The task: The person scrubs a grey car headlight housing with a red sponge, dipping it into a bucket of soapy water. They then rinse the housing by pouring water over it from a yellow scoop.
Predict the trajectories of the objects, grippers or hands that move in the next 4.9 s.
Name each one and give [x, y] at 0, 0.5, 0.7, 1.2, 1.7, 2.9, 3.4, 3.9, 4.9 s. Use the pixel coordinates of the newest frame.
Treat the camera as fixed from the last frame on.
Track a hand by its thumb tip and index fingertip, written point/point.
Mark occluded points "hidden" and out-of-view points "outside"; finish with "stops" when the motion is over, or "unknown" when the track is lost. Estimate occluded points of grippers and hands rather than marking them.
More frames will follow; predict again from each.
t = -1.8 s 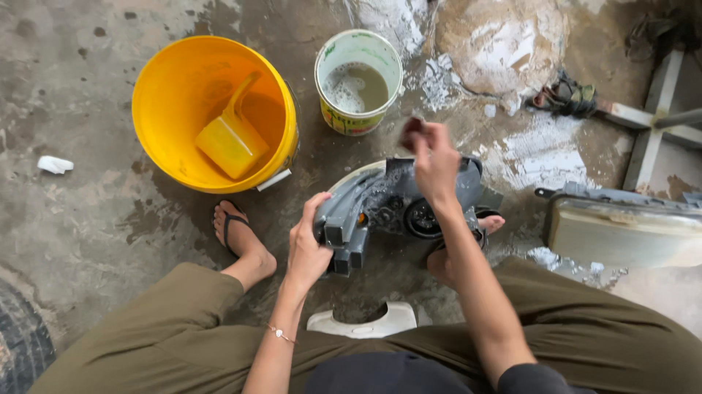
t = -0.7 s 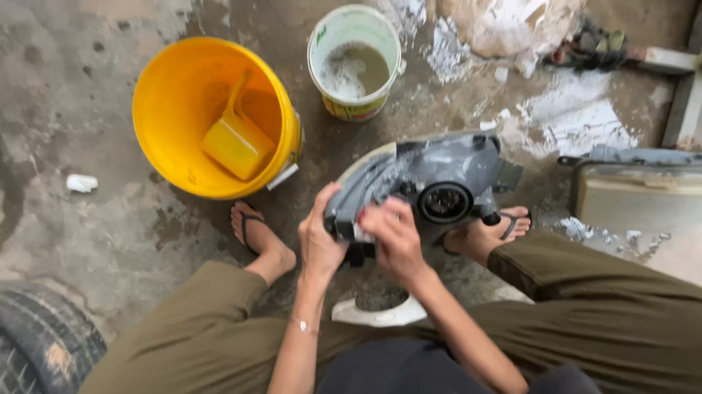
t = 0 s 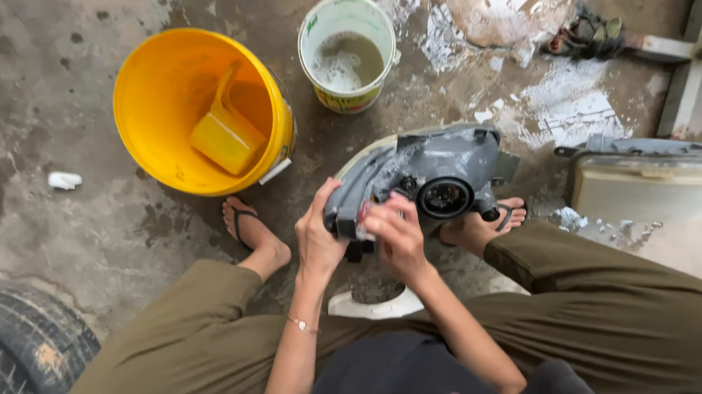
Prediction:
grey car headlight housing: [417, 175] [410, 168] [410, 171] [412, 167] [416, 163] [389, 182] [402, 166] [418, 171] [409, 187]
red sponge: [365, 218] [364, 205] [364, 215] [393, 197] [373, 179] [397, 163] [384, 165] [387, 148] [421, 171]
left hand: [355, 216]/[338, 183] [348, 212]/[334, 180] [352, 216]/[333, 182] [350, 210]/[337, 176] [352, 210]/[342, 178] [356, 217]/[343, 183] [355, 220]/[346, 182] [350, 222]/[340, 186] [356, 225]/[349, 193]
right hand: [375, 223]/[361, 223] [374, 207]/[360, 208] [372, 223]/[357, 227] [399, 208]/[386, 208] [385, 187]/[369, 189] [408, 156]/[404, 159] [392, 176]/[387, 175] [390, 162]/[386, 165] [438, 178]/[421, 176]

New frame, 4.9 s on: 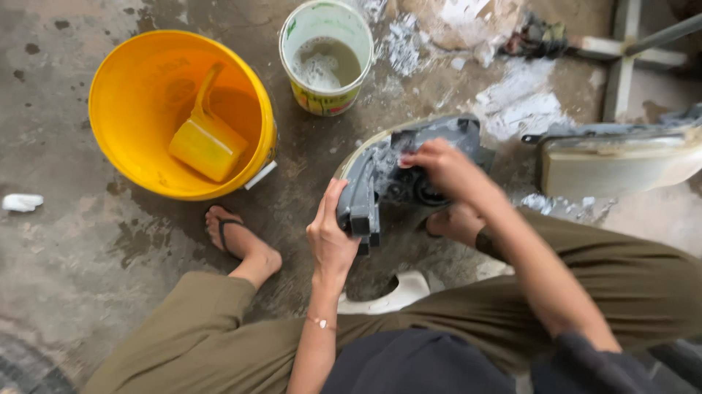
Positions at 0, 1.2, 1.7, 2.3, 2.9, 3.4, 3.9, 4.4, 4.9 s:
grey car headlight housing: [401, 171] [408, 163] [400, 159] [397, 156] [400, 156] [417, 170] [412, 170] [413, 172] [423, 164]
red sponge: [407, 160] [431, 127] [437, 132] [444, 137] [463, 124] [446, 139] [429, 154] [426, 160] [401, 180]
left hand: [353, 215]/[345, 181] [350, 214]/[336, 182] [357, 214]/[335, 183] [339, 214]/[319, 185] [336, 205]/[322, 172] [347, 212]/[345, 197] [351, 215]/[353, 200] [352, 216]/[357, 200] [357, 220]/[360, 201]
right hand: [424, 164]/[407, 164] [426, 140]/[430, 103] [409, 172]/[415, 130] [449, 150]/[438, 137] [463, 132]/[455, 123] [480, 155]/[477, 152] [437, 168]/[428, 168] [430, 169]/[425, 169] [402, 198]/[391, 191]

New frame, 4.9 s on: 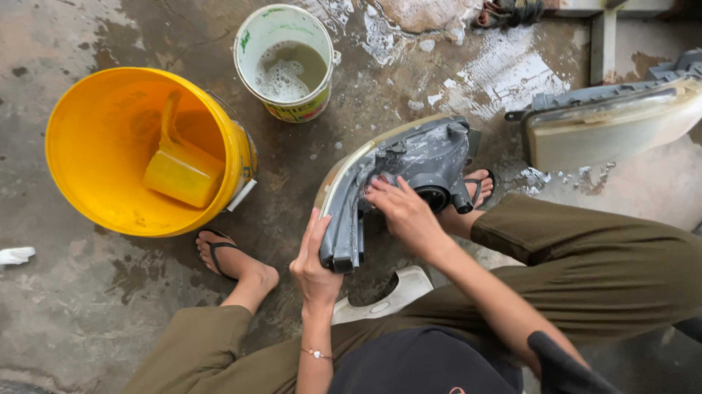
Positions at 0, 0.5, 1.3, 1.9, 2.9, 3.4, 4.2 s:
grey car headlight housing: [393, 170] [386, 172] [380, 170] [383, 168] [388, 172] [380, 166] [373, 153]
red sponge: [378, 185] hidden hidden [379, 198] [352, 181] [365, 190] [376, 180]
left hand: [333, 236]/[332, 217] [335, 231]/[335, 213] [333, 228]/[333, 209] [335, 232]/[332, 207] [332, 232]/[322, 213] [333, 232]/[322, 211] [320, 223]/[311, 206]
right hand: [381, 203]/[369, 197] [420, 187]/[414, 182] [405, 178]/[388, 169] [390, 215]/[374, 201] [353, 191]/[348, 179] [378, 176]/[377, 170] [387, 157]/[351, 159]

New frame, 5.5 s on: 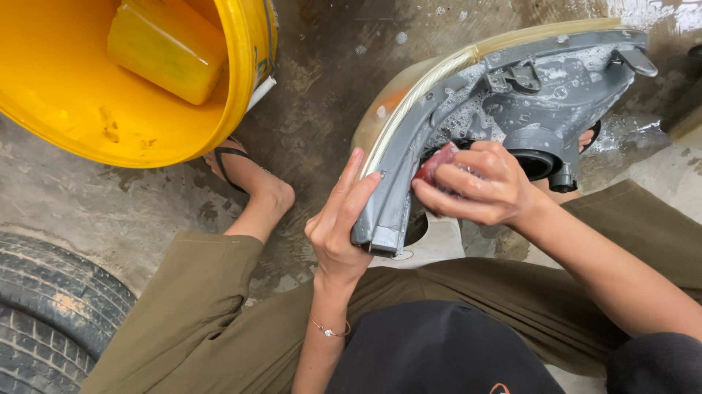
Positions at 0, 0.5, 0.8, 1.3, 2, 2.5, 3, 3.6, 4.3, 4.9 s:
grey car headlight housing: [483, 109] [489, 109] [494, 110] [500, 109] [509, 106] [506, 104] [508, 105] [511, 101] [500, 101] [501, 100]
red sponge: [435, 166] [433, 166] [430, 189] [444, 168] [450, 177] [450, 165] [451, 181] [477, 221] [445, 206] [437, 237]
left hand: [376, 194]/[379, 176] [377, 196]/[381, 178] [380, 196]/[384, 178] [381, 195]/[394, 177] [390, 197]/[401, 176] [386, 199]/[397, 179] [393, 194]/[397, 173] [393, 192]/[397, 174] [389, 190]/[388, 171] [386, 192]/[387, 171]
right hand: [431, 173]/[412, 188] [426, 189]/[416, 179] [429, 201]/[420, 189] [441, 189]/[432, 170] [446, 186]/[429, 190] [453, 164]/[437, 151] [441, 203]/[429, 188] [455, 208]/[434, 204] [442, 215]/[426, 206] [457, 250]/[421, 233]

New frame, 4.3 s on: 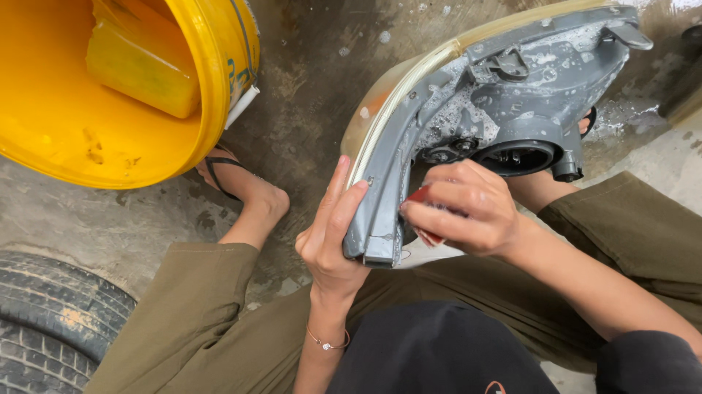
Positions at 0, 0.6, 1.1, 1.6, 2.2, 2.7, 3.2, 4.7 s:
grey car headlight housing: [472, 107] [473, 105] [481, 106] [482, 104] [485, 99] [480, 107] [481, 103] [480, 124]
red sponge: [426, 214] [418, 246] [432, 172] [429, 172] [436, 149] [428, 247] [427, 290] [408, 252]
left hand: [366, 202]/[364, 183] [363, 204]/[363, 183] [369, 208]/[376, 187] [371, 208]/[376, 187] [368, 210]/[375, 189] [364, 207]/[372, 186] [358, 208]/[363, 185] [373, 220]/[370, 192]
right hand: [421, 224]/[407, 214] [437, 260]/[404, 241] [436, 153]/[422, 153] [446, 154]/[417, 149] [441, 132]/[423, 128] [426, 236]/[409, 220] [419, 275]/[410, 253] [405, 239]/[390, 229]

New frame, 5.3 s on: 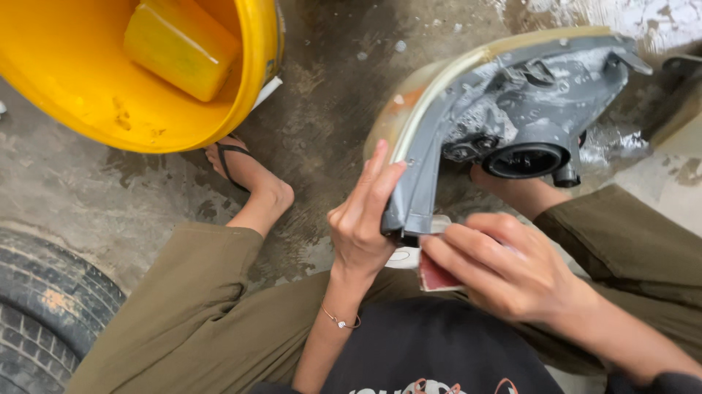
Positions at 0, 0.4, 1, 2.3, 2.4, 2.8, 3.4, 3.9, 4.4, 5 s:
grey car headlight housing: [496, 114] [490, 126] [459, 124] [432, 118] [434, 117] [447, 121] [446, 119] [451, 123] [453, 130] [448, 134]
red sponge: [438, 270] [447, 257] [507, 232] [442, 174] [439, 185] [425, 196] [403, 213] [386, 227] [448, 193] [405, 203]
left hand: [380, 188]/[400, 165] [387, 192]/[401, 168] [366, 176]/[344, 142] [361, 178]/[315, 140] [352, 201]/[324, 155] [364, 221]/[342, 170] [370, 227]/[351, 170] stops
right hand: [447, 272]/[432, 240] [454, 251]/[446, 231] [508, 228]/[487, 220] [436, 177]/[443, 159] [434, 188]/[441, 173] [389, 204]/[382, 202] [402, 203]/[396, 203] [398, 229]/[393, 234] [452, 198]/[438, 181] [407, 210]/[405, 200]

